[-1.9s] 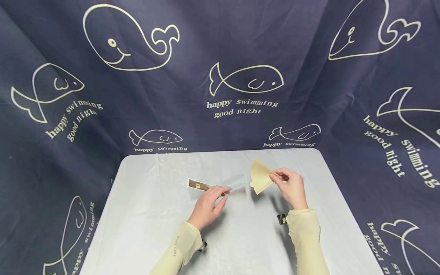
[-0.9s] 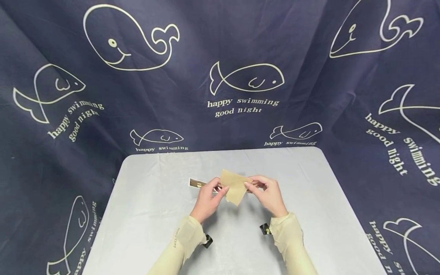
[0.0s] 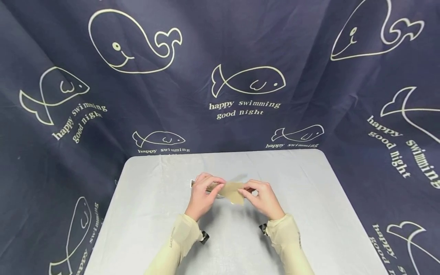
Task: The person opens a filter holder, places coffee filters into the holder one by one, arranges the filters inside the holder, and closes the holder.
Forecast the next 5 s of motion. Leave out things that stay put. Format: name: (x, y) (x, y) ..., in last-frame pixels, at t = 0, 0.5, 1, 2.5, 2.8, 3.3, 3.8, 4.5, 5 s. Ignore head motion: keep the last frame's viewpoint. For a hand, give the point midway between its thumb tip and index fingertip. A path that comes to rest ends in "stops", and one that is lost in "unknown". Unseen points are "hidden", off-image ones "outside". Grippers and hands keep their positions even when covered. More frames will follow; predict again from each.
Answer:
brown paper coffee filters: (233, 192) (231, 189) (230, 192) (227, 191) (229, 193) (228, 193) (224, 189) (226, 192) (225, 193)

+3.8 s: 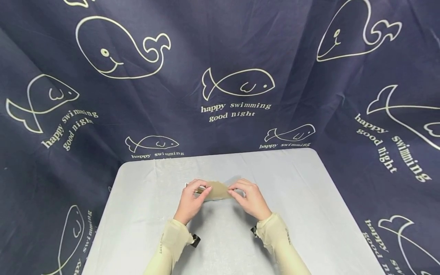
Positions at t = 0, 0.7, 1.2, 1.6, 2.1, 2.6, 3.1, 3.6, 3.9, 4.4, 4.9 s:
brown paper coffee filters: (217, 191) (219, 193) (218, 195) (215, 188) (203, 182) (199, 185) (198, 185) (200, 184) (200, 184) (202, 188) (202, 189)
left hand: (216, 189) (218, 189) (216, 190) (197, 180) (189, 185) (193, 190) stops
right hand: (232, 192) (232, 193) (229, 193) (229, 188) (215, 181) (211, 184) (210, 187) (211, 185) (212, 185) (217, 191) (217, 191)

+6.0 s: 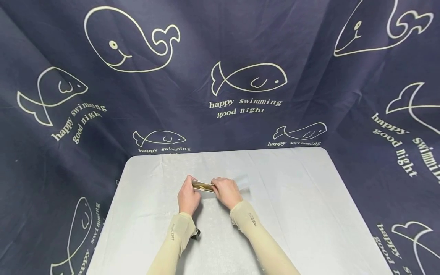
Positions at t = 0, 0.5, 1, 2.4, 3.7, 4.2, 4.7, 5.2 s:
right hand: (217, 188) (216, 189) (229, 176) (249, 176) (214, 182) (210, 186) (218, 190) (221, 191)

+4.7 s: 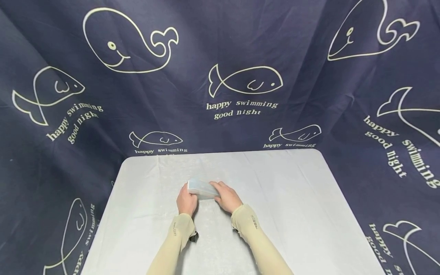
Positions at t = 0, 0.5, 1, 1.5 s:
translucent lidded filter holder: (203, 189) (205, 190) (218, 189) hidden
left hand: (196, 189) (197, 191) (210, 190) unknown
right hand: (215, 190) (218, 192) (230, 191) unknown

